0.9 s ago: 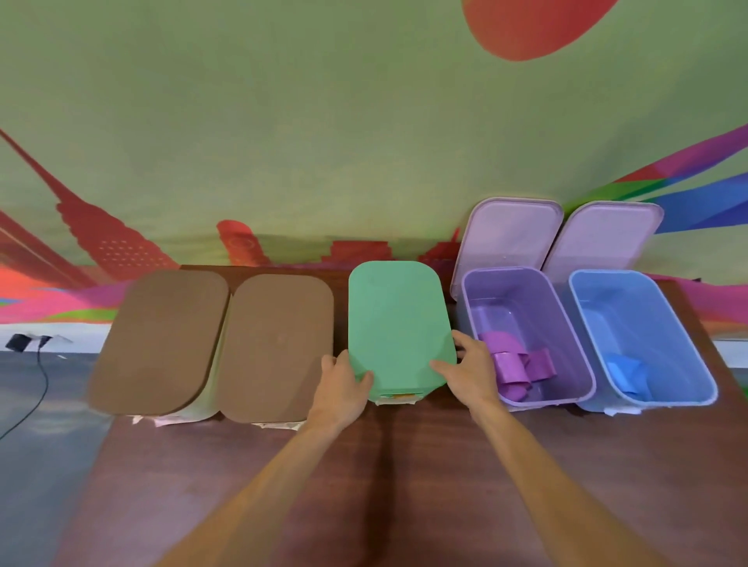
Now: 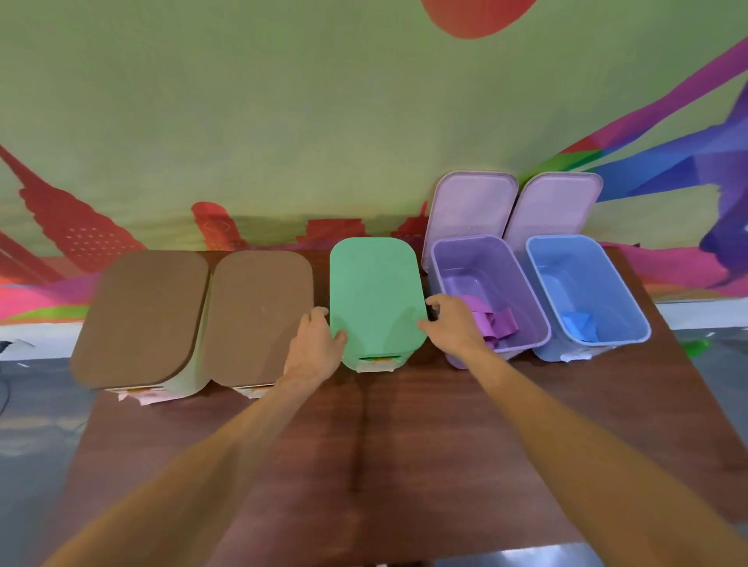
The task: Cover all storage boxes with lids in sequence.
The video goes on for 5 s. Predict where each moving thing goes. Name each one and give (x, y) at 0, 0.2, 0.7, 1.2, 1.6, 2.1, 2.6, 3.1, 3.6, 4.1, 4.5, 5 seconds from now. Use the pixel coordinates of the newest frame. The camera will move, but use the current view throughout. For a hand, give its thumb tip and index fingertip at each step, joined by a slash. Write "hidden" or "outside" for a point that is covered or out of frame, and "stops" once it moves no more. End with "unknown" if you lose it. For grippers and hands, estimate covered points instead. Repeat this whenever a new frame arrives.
pink box lid: (471, 214) (471, 214) (471, 214) (471, 214) (472, 212) (489, 217) (489, 274) (486, 292) (485, 293) (488, 293) (497, 296) (497, 296)
left hand: (342, 328)/(326, 310) (359, 306)/(354, 289) (465, 266)/(458, 261) (473, 198)/(458, 182) (476, 183)/(449, 178) (488, 183)/(471, 203) (486, 318)/(448, 299) (471, 345)/(458, 328) (467, 345)/(458, 325) (468, 344)/(445, 316) (498, 311)/(490, 289) (588, 232)/(570, 220)
right hand: (421, 321)/(425, 304) (443, 304)/(441, 293) (555, 245)/(544, 239) (553, 193)/(545, 180) (514, 188)/(512, 182) (538, 194)/(534, 218) (551, 304)/(543, 280) (545, 332)/(543, 305) (545, 337)/(543, 311) (541, 337)/(545, 312) (573, 316)/(570, 311) (657, 218)/(641, 211)

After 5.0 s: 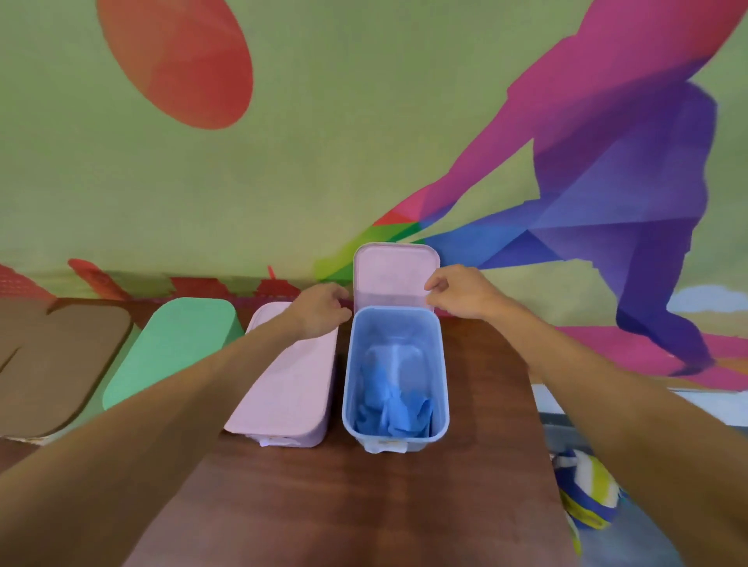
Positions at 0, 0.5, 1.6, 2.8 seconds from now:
pink box lid: (395, 279) (397, 279) (395, 354) (397, 368)
left hand: (345, 308)/(345, 294) (364, 257)/(357, 244) (356, 401)/(354, 390) (354, 423)/(342, 396)
right hand: (429, 297)/(425, 288) (436, 262)/(439, 241) (432, 404)/(440, 376) (430, 431)/(448, 397)

